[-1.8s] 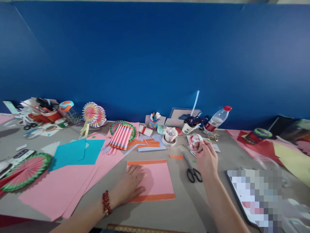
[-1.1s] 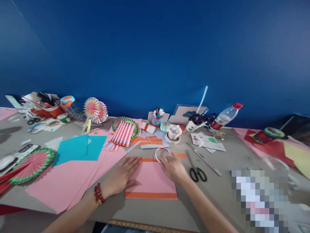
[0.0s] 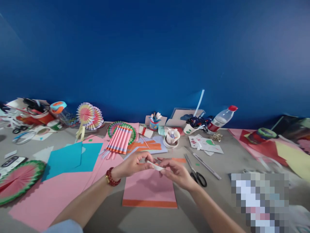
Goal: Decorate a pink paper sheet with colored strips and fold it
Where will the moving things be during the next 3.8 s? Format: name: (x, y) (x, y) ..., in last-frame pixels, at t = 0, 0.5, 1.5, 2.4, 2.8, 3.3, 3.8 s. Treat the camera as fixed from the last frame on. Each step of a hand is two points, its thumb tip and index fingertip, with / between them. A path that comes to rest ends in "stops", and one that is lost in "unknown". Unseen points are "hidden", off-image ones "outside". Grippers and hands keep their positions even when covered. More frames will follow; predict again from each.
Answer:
white tape roll: (156, 166) (151, 160) (157, 160) (152, 151) (154, 150) (173, 160) (182, 166)
left hand: (153, 166)/(153, 165) (150, 163)/(148, 164) (147, 153)/(144, 159) (148, 155)/(146, 156) (149, 155)/(147, 158) (131, 156)/(130, 160) (128, 166)/(128, 169)
right hand: (163, 171)/(161, 169) (156, 166)/(154, 166) (166, 165)/(158, 164) (156, 161)/(150, 156) (156, 161)/(150, 157) (175, 163)/(176, 168) (179, 168)/(177, 170)

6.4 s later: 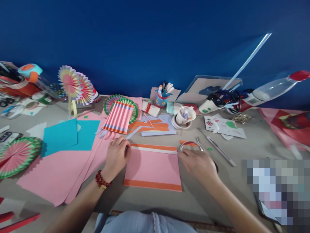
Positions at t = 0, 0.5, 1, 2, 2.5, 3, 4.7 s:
left hand: (128, 147)/(129, 148) (128, 147)/(129, 148) (128, 147)/(129, 148) (128, 147)/(130, 148) (128, 147)/(129, 149) (128, 147)/(129, 149) (139, 155)/(142, 148)

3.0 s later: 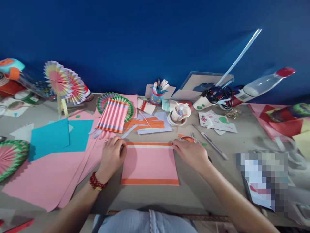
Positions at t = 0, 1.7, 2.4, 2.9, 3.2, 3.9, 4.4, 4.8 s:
left hand: (124, 146)/(125, 148) (135, 154)/(138, 146) (165, 156)/(168, 154) (164, 157)/(170, 154) (166, 159)/(172, 155) (166, 161)/(171, 156) stops
right hand: (176, 145)/(178, 148) (176, 146)/(177, 147) (177, 147)/(176, 147) (180, 151)/(175, 149) (179, 152)/(176, 151) (179, 151)/(178, 152) stops

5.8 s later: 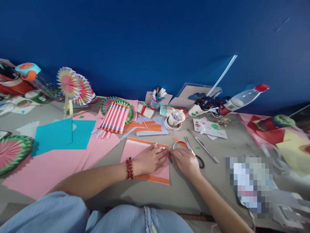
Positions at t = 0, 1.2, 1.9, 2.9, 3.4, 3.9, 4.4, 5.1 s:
white tape roll: (181, 149) (170, 159) (177, 168) (172, 164) (172, 164) (172, 164) (173, 163) (175, 161)
left hand: (162, 165)/(166, 156) (168, 161)/(165, 160) (138, 154)/(140, 155) (117, 173)/(117, 176) (115, 175)/(114, 178) stops
right hand: (174, 153)/(173, 156) (175, 166)/(167, 162) (177, 171)/(173, 166) (172, 174)/(173, 179) (171, 174)/(170, 178) (171, 174)/(170, 177) (170, 173)/(171, 177) (172, 170)/(173, 174)

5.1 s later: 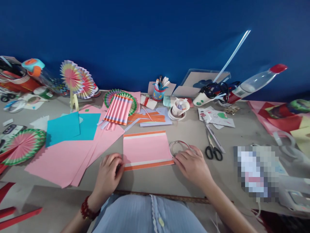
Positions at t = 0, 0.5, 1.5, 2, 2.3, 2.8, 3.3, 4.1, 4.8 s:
white tape roll: (180, 149) (181, 150) (185, 151) stops
left hand: (122, 164)/(122, 165) (122, 164)/(123, 165) (123, 164)/(123, 165) (123, 164)/(123, 165) (123, 163)/(123, 165) (123, 164)/(122, 164) (121, 163)/(120, 165) (152, 169)/(158, 169) (163, 169)/(167, 166)

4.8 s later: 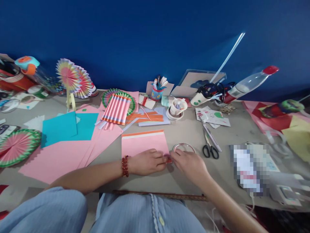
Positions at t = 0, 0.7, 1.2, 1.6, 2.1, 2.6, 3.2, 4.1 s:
white tape roll: (184, 151) (184, 152) (182, 151) (184, 152) (185, 154) (199, 147) (198, 135) (195, 132)
left hand: (162, 168)/(166, 165) (161, 168)/(167, 165) (161, 168)/(167, 164) (161, 168)/(167, 165) (161, 168)/(165, 166) (160, 168)/(165, 167) (156, 167)/(166, 164) (143, 180)/(152, 160)
right hand: (176, 158)/(175, 159) (176, 159)/(176, 162) (177, 159)/(174, 161) (177, 159)/(175, 161) (176, 159)/(175, 162) (197, 146)/(194, 145) (194, 135)/(199, 125) (169, 157)/(161, 149)

